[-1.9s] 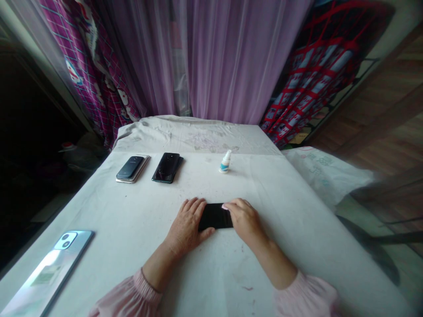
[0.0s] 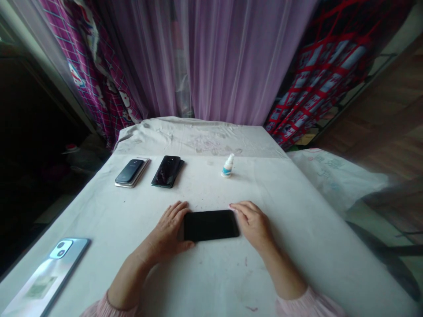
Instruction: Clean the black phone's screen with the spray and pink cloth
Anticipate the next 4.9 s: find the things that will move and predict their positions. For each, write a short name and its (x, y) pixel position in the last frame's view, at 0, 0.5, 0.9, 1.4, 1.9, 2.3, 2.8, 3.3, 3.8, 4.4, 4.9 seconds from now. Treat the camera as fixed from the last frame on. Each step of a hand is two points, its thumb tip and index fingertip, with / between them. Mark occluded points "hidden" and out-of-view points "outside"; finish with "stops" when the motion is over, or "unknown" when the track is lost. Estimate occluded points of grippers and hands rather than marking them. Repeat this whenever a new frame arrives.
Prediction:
small pink cloth: (233, 208) (215, 212) (232, 211) (230, 210) (225, 210) (216, 212) (215, 215) (220, 218) (227, 239) (223, 237) (216, 238)
left hand: (193, 244)/(192, 211) (193, 243)/(194, 212) (193, 243)/(194, 212) (196, 243)/(196, 212) (199, 244)/(197, 213) (200, 245)/(199, 213) stops
right hand: (239, 209)/(230, 207) (222, 211)/(213, 213) (238, 211)/(228, 211) (235, 210)/(225, 210) (232, 211)/(222, 211) (224, 212)/(214, 212) (223, 216)/(211, 216) (228, 219)/(217, 219) (236, 242)/(223, 240) (228, 241)/(218, 238) (222, 240)/(211, 239)

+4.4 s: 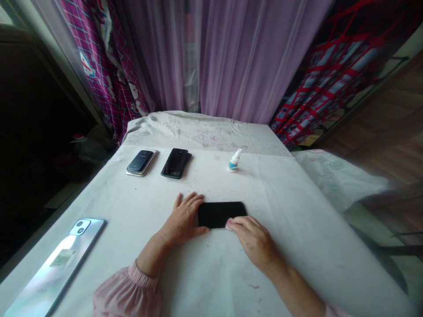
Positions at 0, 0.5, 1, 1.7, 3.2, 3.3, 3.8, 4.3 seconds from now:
black smartphone: (222, 214) (221, 213) (221, 215) (231, 208) (222, 211) (216, 218) (224, 213) (213, 217)
small pink cloth: (229, 225) (222, 224) (223, 204) (202, 216) (218, 222) (217, 214) (233, 203) (207, 204)
right hand: (233, 227)/(223, 225) (227, 226)/(217, 226) (227, 203)/(219, 203) (206, 216)/(198, 219) (224, 222)/(215, 222) (222, 214)/(213, 214) (237, 203)/(229, 203) (212, 202)/(204, 204)

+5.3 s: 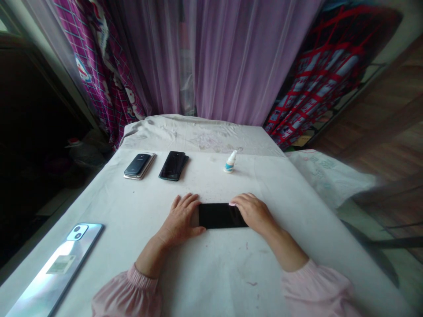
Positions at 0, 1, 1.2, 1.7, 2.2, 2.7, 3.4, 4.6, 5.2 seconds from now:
black smartphone: (223, 215) (222, 215) (222, 216) (224, 224) (236, 228) (242, 227) (238, 229) (241, 227) (241, 228)
small pink cloth: (232, 204) (229, 204) (227, 205) (246, 211) (217, 203) (248, 217) (236, 215) (251, 207) (251, 208)
left hand: (202, 230)/(202, 203) (202, 231)/(203, 203) (202, 230)/(203, 203) (215, 253)/(208, 224) (222, 250)/(228, 230) (225, 234)/(230, 232) (226, 240)/(230, 233) (237, 249)/(239, 236) (236, 248)/(241, 236)
right hand: (237, 203)/(230, 205) (235, 203)/(227, 206) (233, 204)/(225, 206) (254, 212)/(244, 210) (223, 201)/(215, 205) (254, 217)/(244, 216) (243, 215)/(234, 215) (255, 206)/(247, 204) (255, 209)/(247, 207)

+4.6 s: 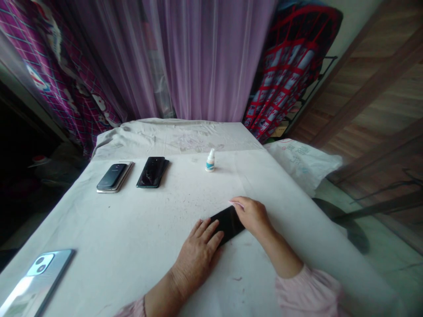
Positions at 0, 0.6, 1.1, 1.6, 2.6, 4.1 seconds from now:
small pink cloth: (233, 203) (234, 204) (240, 213) (245, 221) (234, 218) (202, 204)
right hand: (237, 202)/(229, 201) (237, 204)/(231, 204) (244, 212)/(237, 211) (250, 221)/(241, 218) (239, 217)/(231, 219) (206, 202)/(199, 205)

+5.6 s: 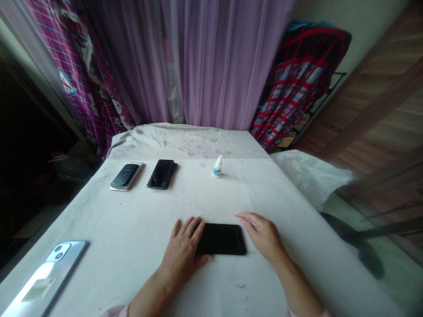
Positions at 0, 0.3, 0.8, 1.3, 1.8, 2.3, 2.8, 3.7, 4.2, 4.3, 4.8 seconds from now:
black smartphone: (219, 239) (217, 236) (210, 237) (215, 232) (214, 230) (215, 230) (212, 230) (207, 228) stops
small pink cloth: (241, 218) (232, 225) (206, 218) (218, 219) (223, 223) (208, 200) (226, 219) (221, 212) (220, 210) (222, 213) (216, 207)
left hand: (207, 255)/(206, 223) (201, 246)/(204, 221) (211, 249)/(203, 218) (209, 244)/(202, 214) (207, 242)/(207, 222) (216, 247)/(210, 226) (220, 245)/(207, 218) (206, 245)/(199, 217) stops
right hand: (244, 220)/(236, 219) (238, 225)/(229, 227) (214, 218)/(206, 222) (224, 218)/(216, 222) (230, 224)/(220, 224) (211, 201)/(204, 201) (227, 218)/(222, 218) (222, 210)/(216, 210) (220, 209)/(214, 210) (222, 211)/(216, 212) (216, 207)/(211, 207)

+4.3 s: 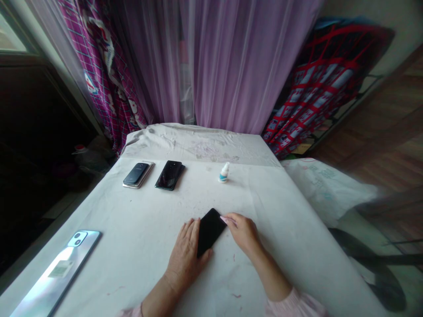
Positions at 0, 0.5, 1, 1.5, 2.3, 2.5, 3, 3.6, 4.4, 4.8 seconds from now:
black smartphone: (208, 232) (209, 231) (210, 233) (206, 234) (207, 236) (201, 238) (206, 237) (205, 234) stops
small pink cloth: (225, 219) (219, 212) (221, 204) (224, 218) (209, 222) (192, 223) (212, 225) (223, 223) (223, 217) (221, 214)
left hand: (206, 247)/(199, 219) (207, 248)/(201, 219) (207, 251)/(204, 216) (190, 249)/(186, 223) (191, 249)/(187, 221) (192, 250)/(187, 220) (191, 250)/(187, 220) (197, 258)/(189, 226) (198, 258)/(190, 226) (206, 253)/(198, 223)
right hand: (225, 217)/(219, 217) (220, 212)/(215, 211) (220, 204)/(216, 203) (224, 219)/(218, 220) (213, 220)/(208, 224) (197, 222)/(191, 226) (217, 226)/(208, 229) (231, 219)/(224, 215) (228, 216)/(221, 210) (224, 217)/(219, 211)

